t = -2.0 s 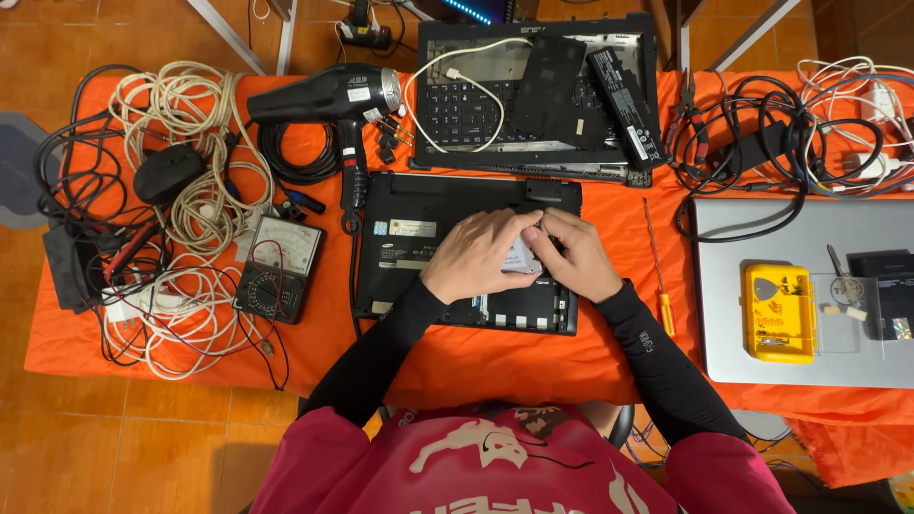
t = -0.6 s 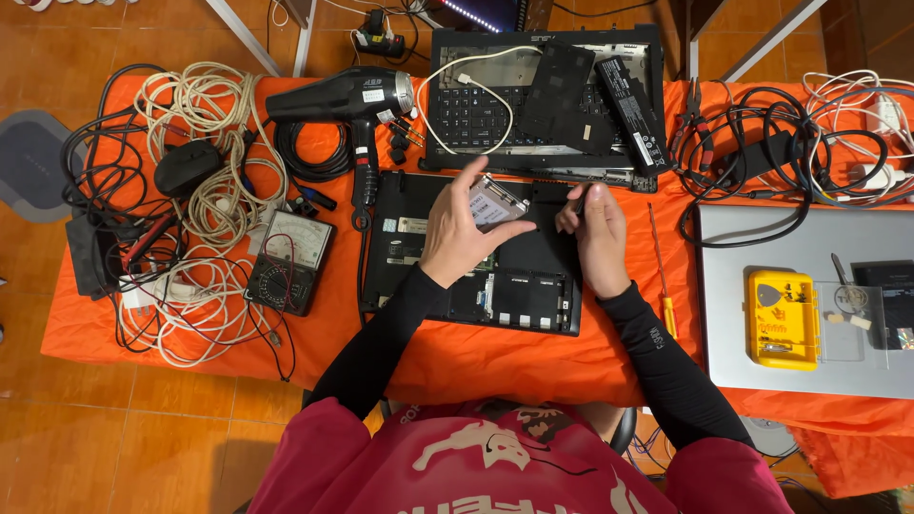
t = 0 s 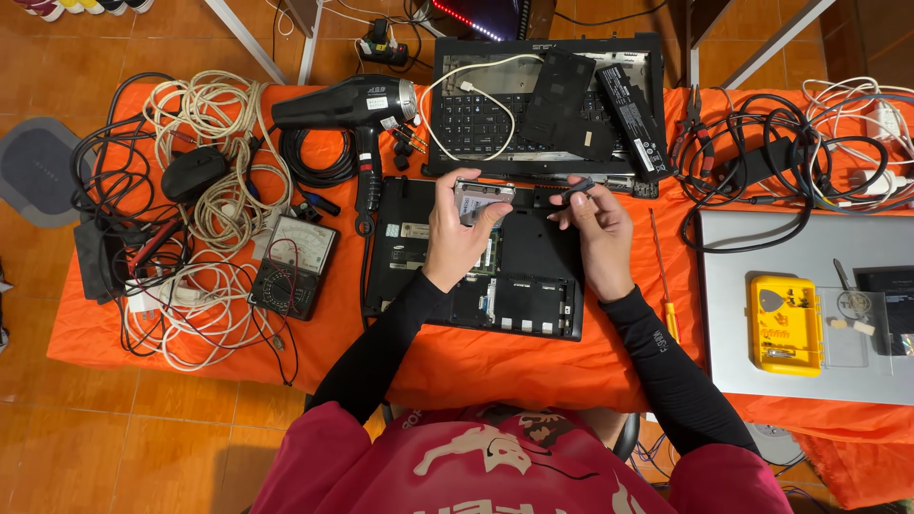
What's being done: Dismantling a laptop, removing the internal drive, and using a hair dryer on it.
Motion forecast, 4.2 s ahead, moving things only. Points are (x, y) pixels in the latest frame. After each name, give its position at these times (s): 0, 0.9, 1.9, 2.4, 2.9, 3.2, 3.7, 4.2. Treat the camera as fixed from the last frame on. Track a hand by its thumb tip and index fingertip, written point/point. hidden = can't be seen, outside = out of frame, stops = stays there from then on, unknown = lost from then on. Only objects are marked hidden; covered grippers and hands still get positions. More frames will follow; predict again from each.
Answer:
silver SSD drive with white label: (481, 203) (494, 218) (496, 220) (491, 219) (497, 219) (498, 215) (503, 217) (495, 216)
small black drive connector: (576, 190) (571, 194) (577, 194) (583, 198) (587, 200) (583, 200) (591, 202) (571, 206)
left hand: (507, 208)/(476, 174) (510, 208)/(501, 191) (516, 219)/(516, 199) (511, 208)/(510, 189) (514, 211)/(517, 190) (516, 208)/(518, 188) (522, 206)/(523, 186) (518, 216)/(518, 196)
right hand: (578, 196)/(567, 179) (569, 202)/(560, 192) (576, 201)/(573, 190) (581, 204)/(581, 199) (583, 207)/(585, 197) (580, 208)/(582, 206) (586, 206)/(589, 210) (571, 213)/(571, 213)

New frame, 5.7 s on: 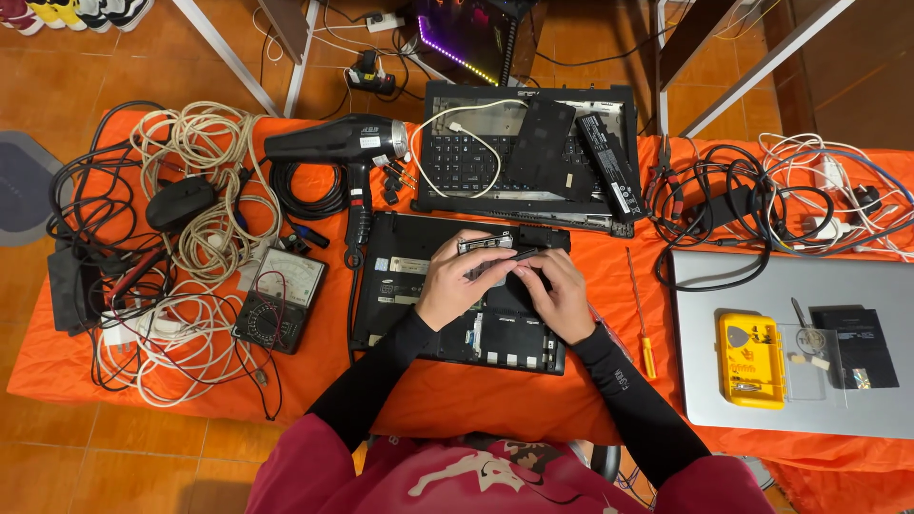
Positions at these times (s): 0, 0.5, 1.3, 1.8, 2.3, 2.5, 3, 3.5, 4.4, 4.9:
silver SSD drive with white label: (487, 253) (485, 253) (490, 252) (488, 255) (485, 254) (487, 255) (493, 252) (489, 252) (476, 241) (461, 238)
small black drive connector: (527, 254) (527, 254) (529, 259) (525, 252) (521, 250) (525, 254) (532, 254) (524, 250) (560, 225) (580, 220)
left hand: (509, 267)/(509, 250) (508, 267)/(509, 250) (512, 271)/(509, 255) (511, 270)/(505, 259) (508, 267)/(501, 256) (509, 269)/(503, 257) (518, 269)/(509, 257) (512, 266)/(505, 254) (486, 236)/(459, 200) (467, 225)/(442, 191)
right hand: (518, 271)/(522, 264) (518, 269)/(523, 264) (524, 267)/(531, 263) (521, 272)/(528, 263) (520, 272)/(526, 266) (522, 273)/(525, 269) (529, 273)/(535, 266) (525, 271)/(528, 266) (569, 233)/(571, 231) (593, 221)/(595, 220)

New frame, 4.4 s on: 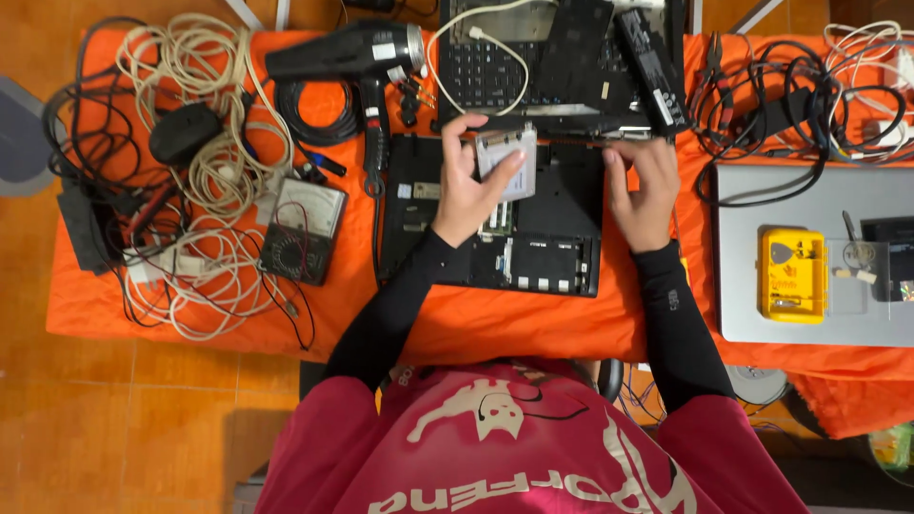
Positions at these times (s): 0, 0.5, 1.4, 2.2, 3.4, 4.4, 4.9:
silver SSD drive with white label: (507, 164) (490, 162) (476, 160) (323, 155) (250, 156) (247, 155) (302, 147)
small black drive connector: (600, 143) (623, 136) (617, 139) hidden hidden hidden hidden
black hair dryer: (360, 57) (360, 57) (360, 57) (360, 57) (358, 63) (361, 63) (478, 22)
left hand: (518, 158)/(487, 118) (497, 146)/(468, 108) (477, 141)/(471, 129) (244, 150)/(270, 80) (181, 170)/(203, 107) (178, 174)/(194, 110) (243, 131)/(275, 82)
right hand: (610, 151)/(613, 148) (638, 135)/(640, 135) (660, 125)/(642, 107) (547, 153)/(538, 132) (358, 117)/(379, 115) (378, 131)/(380, 121) (489, 70)/(492, 78)

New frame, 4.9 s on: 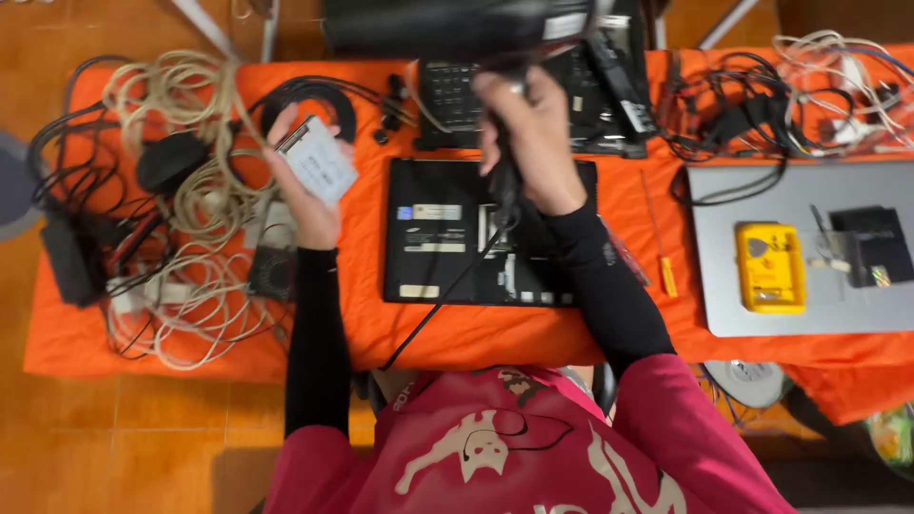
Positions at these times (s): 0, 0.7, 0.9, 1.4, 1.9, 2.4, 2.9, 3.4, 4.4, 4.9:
silver SSD drive with white label: (317, 158) (350, 90) (341, 90) (339, 83) (309, 71) (276, 61) (267, 76) (229, 69) (308, 57) (326, 62)
black hair dryer: (486, 21) (588, 22) (580, 19) (563, 31) (565, 21) (561, 23) (540, 38) (520, 44) (546, 27) (577, 13)
left hand: (262, 145)/(290, 100) (372, 97)/(353, 47) (369, 94)/(344, 48) (372, 90)/(343, 41) (355, 72)/(315, 25) (315, 49)/(284, 12) (173, 51)/(256, 2) (137, 88)/(175, 18) (334, 83)/(267, 15) (280, 88)/outside
right hand: (498, 63)/(500, 73) (547, 84)/(553, 73) (543, 91)/(551, 81) (531, 99)/(535, 94) (530, 97)/(534, 89) (526, 102)/(529, 91) (515, 118)/(521, 115) (507, 128)/(515, 109) (515, 106)/(527, 88) (528, 95)/(535, 88)

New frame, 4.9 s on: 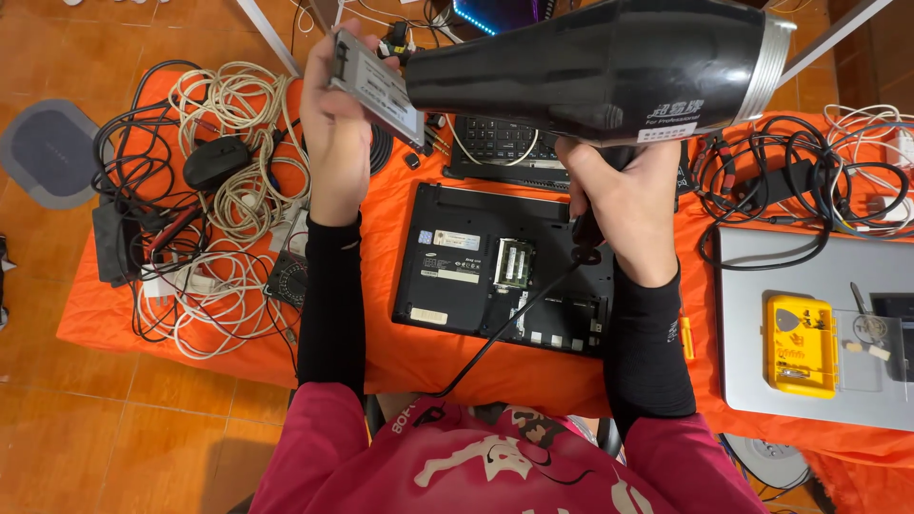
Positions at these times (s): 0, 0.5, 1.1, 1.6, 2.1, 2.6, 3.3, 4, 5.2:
silver SSD drive with white label: (378, 90) (351, 95) (363, 103) (374, 101) (369, 99) (352, 100) (347, 83) (341, 73) (388, 76)
black hair dryer: (621, 79) (602, 77) (612, 73) (606, 71) (610, 75) (605, 74) (597, 76) (594, 73) (600, 77)
left hand: (333, 110)/(348, 27) (255, 70)/(345, 23) (346, 65)/(364, 55) (354, 73)/(357, 48) (336, 67)/(330, 44) (355, 78)/(316, 52) (289, 61)/(329, 53) (309, 63)/(350, 58) (350, 77)/(366, 20)

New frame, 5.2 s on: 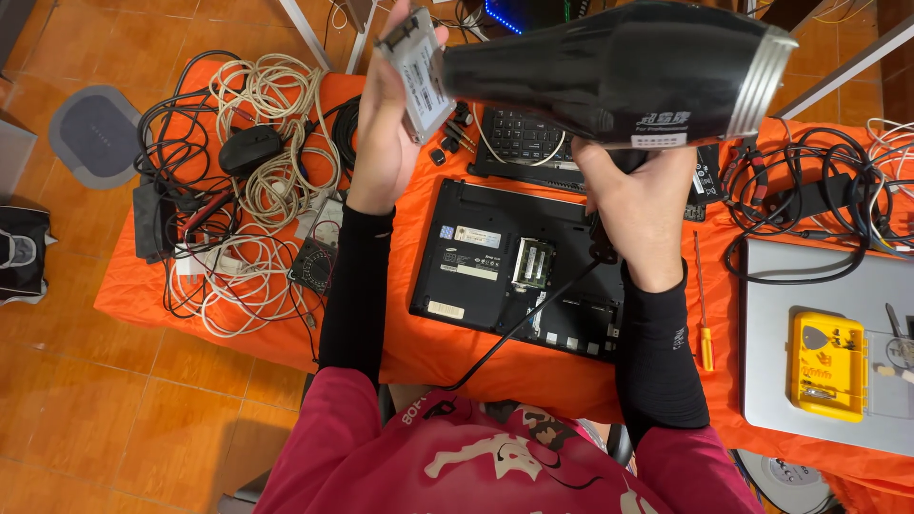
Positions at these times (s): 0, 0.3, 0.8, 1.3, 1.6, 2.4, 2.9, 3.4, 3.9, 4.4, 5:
silver SSD drive with white label: (417, 74) (428, 67) (433, 72) (438, 82) (439, 83) (437, 75) (433, 78) (422, 90) (441, 94) (422, 97) (375, 77)
black hair dryer: (628, 80) (654, 78) (647, 80) (652, 79) (651, 79) (658, 74) (645, 82) (654, 80) (664, 79) (665, 80) (629, 82)
left hand: (381, 73)/(400, 19) (443, 119)/(411, 23) (452, 128)/(420, 35) (459, 137)/(430, 42) (461, 140)/(432, 44) (450, 140)/(426, 35) (424, 116)/(417, 37) (375, 85)/(413, 27) (421, 94)/(434, 40) (375, 84)/(414, 34) (311, 60)/(360, 16)
right hand: (579, 142)/(588, 138) (594, 137)/(604, 136) (589, 141)/(595, 134) (593, 142)/(597, 137) (593, 140)/(596, 135) (596, 141)/(602, 137) (591, 146)/(599, 135) (595, 141)/(602, 135) (602, 142)/(613, 133) (602, 136)/(611, 132) (580, 146)/(593, 137)

